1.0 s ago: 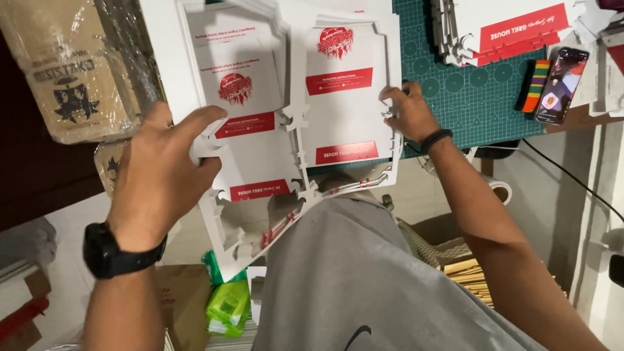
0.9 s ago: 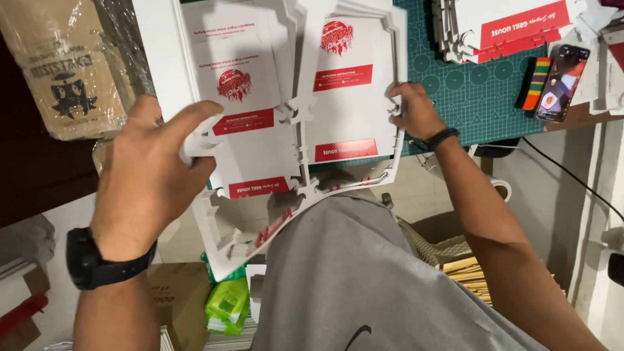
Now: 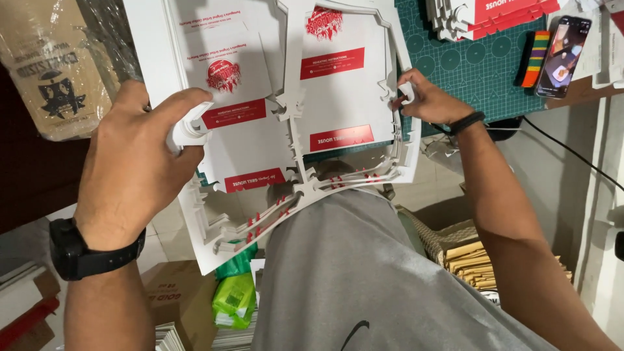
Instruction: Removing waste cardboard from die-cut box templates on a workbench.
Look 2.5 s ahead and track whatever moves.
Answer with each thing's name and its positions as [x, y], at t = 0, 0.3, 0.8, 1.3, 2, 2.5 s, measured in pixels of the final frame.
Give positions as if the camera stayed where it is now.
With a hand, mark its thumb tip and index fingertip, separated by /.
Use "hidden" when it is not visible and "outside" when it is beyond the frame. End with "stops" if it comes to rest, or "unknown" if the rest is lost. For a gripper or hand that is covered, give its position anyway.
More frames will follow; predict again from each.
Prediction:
stack of white cardboard waste frames: [289, 103] [291, 100] [289, 98] [295, 103] [302, 126] [276, 134]
left hand: [178, 149]/[208, 97] [183, 148]/[208, 95] [190, 145]/[211, 93] [181, 156]/[202, 95] [147, 156]/[177, 104] [91, 151]/[124, 128]
right hand: [408, 110]/[399, 88] [403, 106]/[390, 82] [399, 106]/[391, 84] [406, 120]/[401, 89] [417, 143]/[423, 101] [401, 177]/[412, 152]

